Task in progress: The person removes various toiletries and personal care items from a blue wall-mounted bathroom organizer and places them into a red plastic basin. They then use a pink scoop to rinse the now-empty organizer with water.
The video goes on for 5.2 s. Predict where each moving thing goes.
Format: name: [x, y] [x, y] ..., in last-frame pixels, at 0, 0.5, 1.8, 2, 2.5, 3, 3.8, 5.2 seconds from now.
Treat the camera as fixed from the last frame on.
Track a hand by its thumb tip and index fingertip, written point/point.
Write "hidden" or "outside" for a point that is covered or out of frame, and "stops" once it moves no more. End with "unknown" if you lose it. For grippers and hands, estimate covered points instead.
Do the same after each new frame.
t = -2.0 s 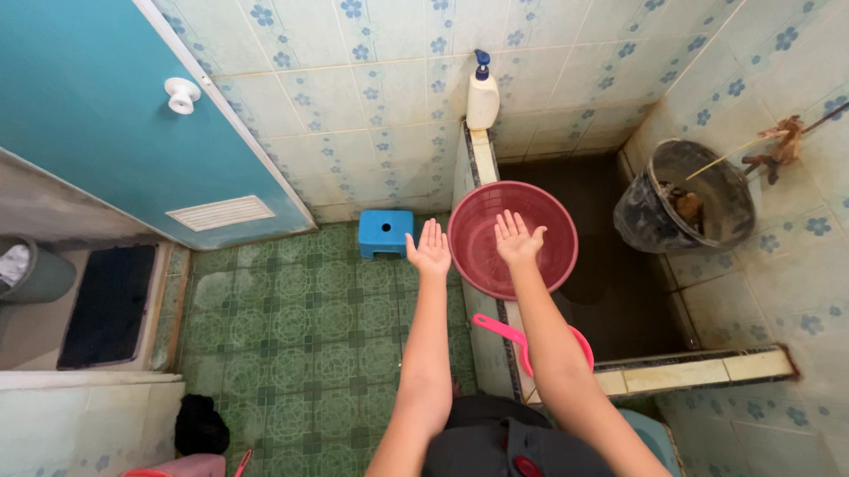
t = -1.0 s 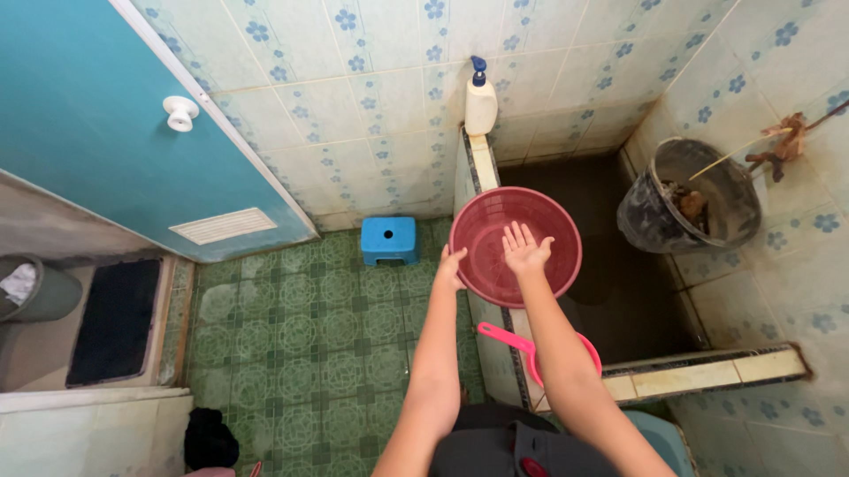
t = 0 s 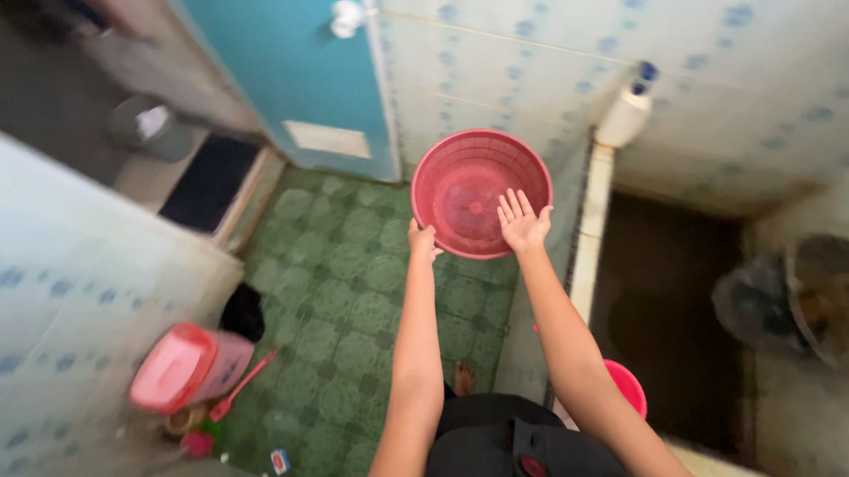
red plastic basin: [480, 193] [332, 209] [114, 444] [105, 461] [129, 475] outside [93, 454] outside
left hand: [434, 226]/[423, 208] [310, 260]/[294, 249] outside outside outside outside outside outside
right hand: [555, 203]/[518, 186] [390, 178]/[368, 177] [124, 359]/[113, 359] [111, 374]/[92, 376] outside outside outside outside

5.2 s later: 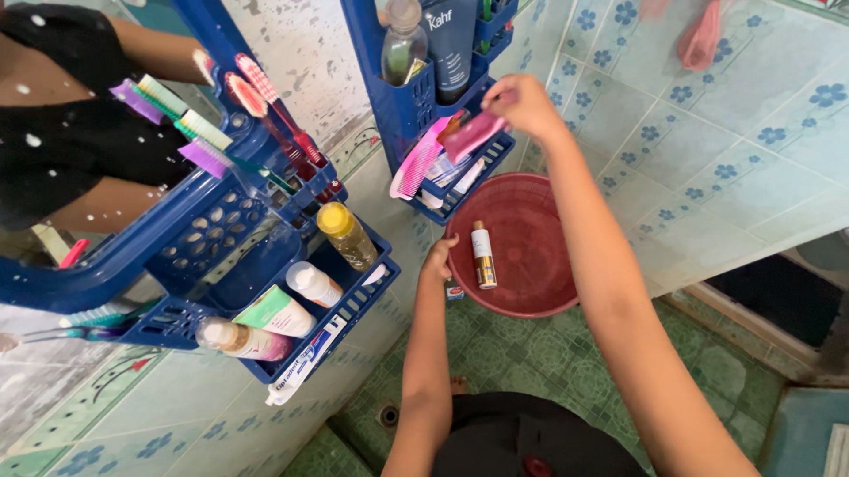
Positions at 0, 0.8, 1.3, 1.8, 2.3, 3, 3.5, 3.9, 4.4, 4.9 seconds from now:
red plastic basin: [517, 245] [518, 237] [510, 245] [528, 240] [517, 244] [506, 250] [547, 262] [578, 258] [607, 199] [603, 147]
pink tube: [478, 130] [499, 247] stops
small white and pink box: [470, 175] [470, 175] [504, 196] [529, 211] [611, 104] stops
pink comb: [421, 156] [421, 156] [421, 156] [421, 156] [421, 156] [477, 139] [615, 176] [672, 156] [705, 91] outside
left hand: [460, 228]/[467, 226] [458, 229]/[462, 226] [450, 233]/[456, 230] [463, 227]/[469, 226] [454, 233]/[462, 231] [444, 239]/[451, 239] [488, 240]/[495, 244] [517, 232]/[523, 235] [533, 198]/[542, 208] [533, 137]/[532, 148]
right hand: [489, 107]/[488, 101] [488, 181]/[504, 158] [460, 170]/[481, 133] [527, 229]/[531, 194] [495, 154]/[497, 142] [494, 133]/[489, 137] [614, 156]/[615, 167] [660, 164]/[678, 141] [723, 102]/[722, 80] outside

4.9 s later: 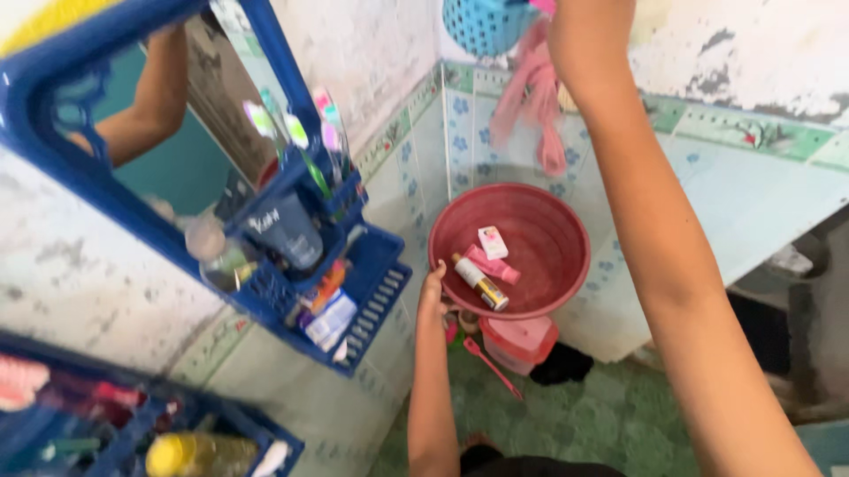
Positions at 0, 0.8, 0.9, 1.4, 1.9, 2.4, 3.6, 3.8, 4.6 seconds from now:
red plastic basin: [509, 250] [510, 224] [509, 224] [510, 237] [520, 279] [498, 353] [453, 388] [455, 388] [443, 380]
pink comb: [543, 5] outside outside outside stops
small orange bottle with purple cap: [325, 288] [325, 288] [325, 288] [325, 288] [325, 288] [325, 288] [300, 319] [304, 319] [328, 334]
left hand: [441, 257]/[447, 262] [445, 216]/[457, 230] [444, 218]/[457, 230] [445, 233]/[458, 244] [451, 286]/[459, 287] [430, 375]/[440, 372] [385, 392]/[398, 388] [387, 392]/[398, 388] [375, 390]/[389, 386]
right hand: [561, 1]/[556, 0] outside outside outside [504, 190]/[502, 181] [470, 312]/[469, 300] [335, 309]/[304, 305] [333, 310]/[307, 306] [370, 326]/[354, 309]

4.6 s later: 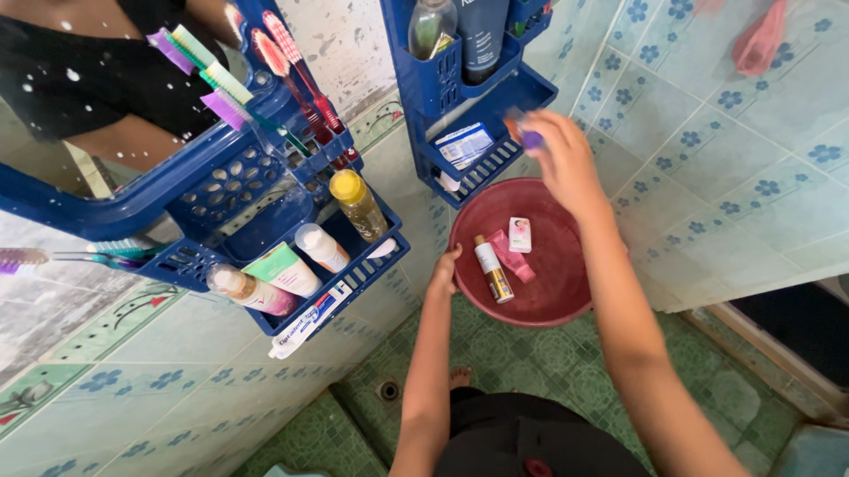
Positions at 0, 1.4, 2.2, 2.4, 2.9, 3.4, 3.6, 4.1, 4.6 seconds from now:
red plastic basin: [525, 252] [527, 253] [567, 257] [586, 264] [626, 264] [665, 176] [672, 154] [673, 148] [666, 151]
small orange bottle with purple cap: [523, 130] [680, 155] stops
blue and white packet: [464, 144] [484, 121] [589, 106] [635, 106] [791, 66] outside outside outside outside
left hand: [462, 237]/[471, 241] [462, 235]/[470, 234] [505, 225]/[512, 228] [525, 226]/[532, 233] [566, 215]/[573, 226] [601, 133]/[607, 141] [606, 112]/[614, 120] [608, 105]/[613, 105] [601, 112]/[603, 115]
right hand: [528, 154]/[528, 128] [500, 109]/[502, 102] [598, 124]/[605, 95] [645, 113]/[647, 105] [782, 85]/[818, 60] outside outside outside outside

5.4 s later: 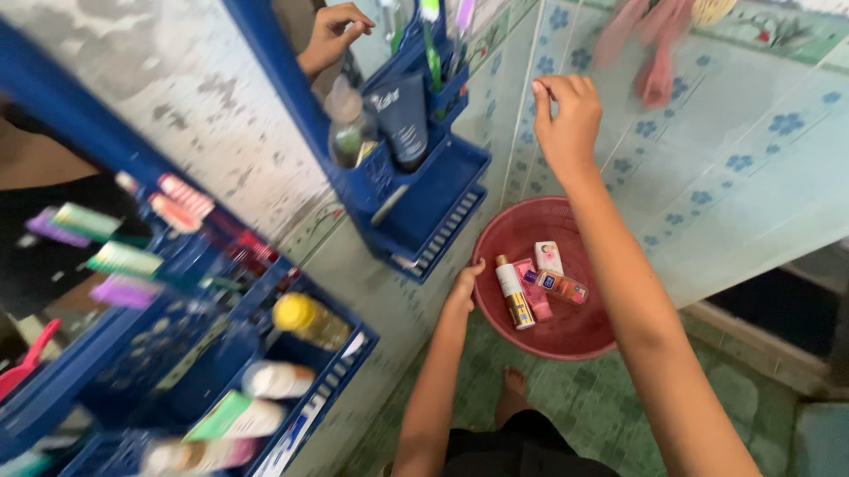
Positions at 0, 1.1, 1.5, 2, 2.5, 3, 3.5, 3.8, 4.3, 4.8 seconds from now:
red plastic basin: [553, 277] [515, 312] [510, 307] [499, 312] [505, 309] [534, 298] [533, 298] [533, 300] [526, 299] [522, 303]
dark blue Kahf tube: [401, 117] [526, 251] [559, 300] stops
pale pink soap piece: [410, 263] [410, 263] [410, 263] [408, 256] [441, 240] [504, 288] [494, 281] [490, 276] [484, 289] [484, 289]
left hand: [484, 255]/[492, 256] [442, 304]/[448, 295] [440, 302]/[446, 296] [429, 306]/[434, 300] [435, 301]/[440, 296] [462, 285]/[466, 277] [461, 285]/[465, 276] [460, 286]/[463, 279] [453, 289]/[458, 282] [452, 291]/[454, 285]
right hand: [535, 85]/[537, 83] [534, 229]/[538, 222] [500, 247]/[496, 233] [410, 257]/[414, 222] [448, 224]/[452, 209] [502, 279]/[505, 266] [494, 274]/[497, 263] [491, 267]/[495, 257] [465, 221]/[466, 213] [419, 207]/[418, 188]

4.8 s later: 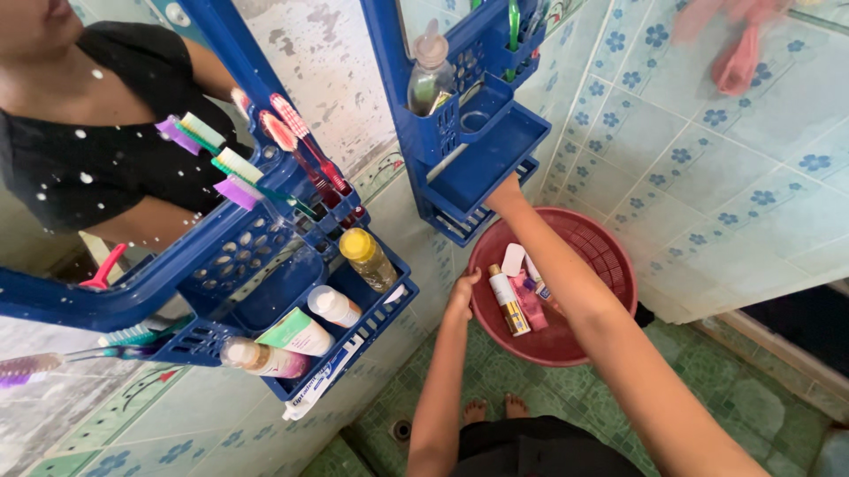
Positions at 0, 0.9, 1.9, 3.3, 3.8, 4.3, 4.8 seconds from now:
red plastic basin: [550, 285] [563, 273] [547, 276] [576, 269] [564, 271] [554, 267] [557, 265]
clear plastic bottle: [430, 77] [430, 77] [429, 65] [574, 260] [567, 272] stops
bunch of toothbrushes: [521, 23] [521, 23] [521, 23] [521, 23] [521, 23] outside outside
left hand: [481, 264]/[484, 260] [490, 253]/[496, 248] [475, 260]/[478, 248] [501, 244]/[505, 238] [496, 245]/[498, 237] [489, 235]/[495, 227] [493, 232]/[495, 232]
right hand: [464, 174]/[465, 154] [535, 205]/[535, 203] [410, 88]/[435, 44] [567, 211]/[582, 206] [524, 45]/outside [507, 10]/outside outside

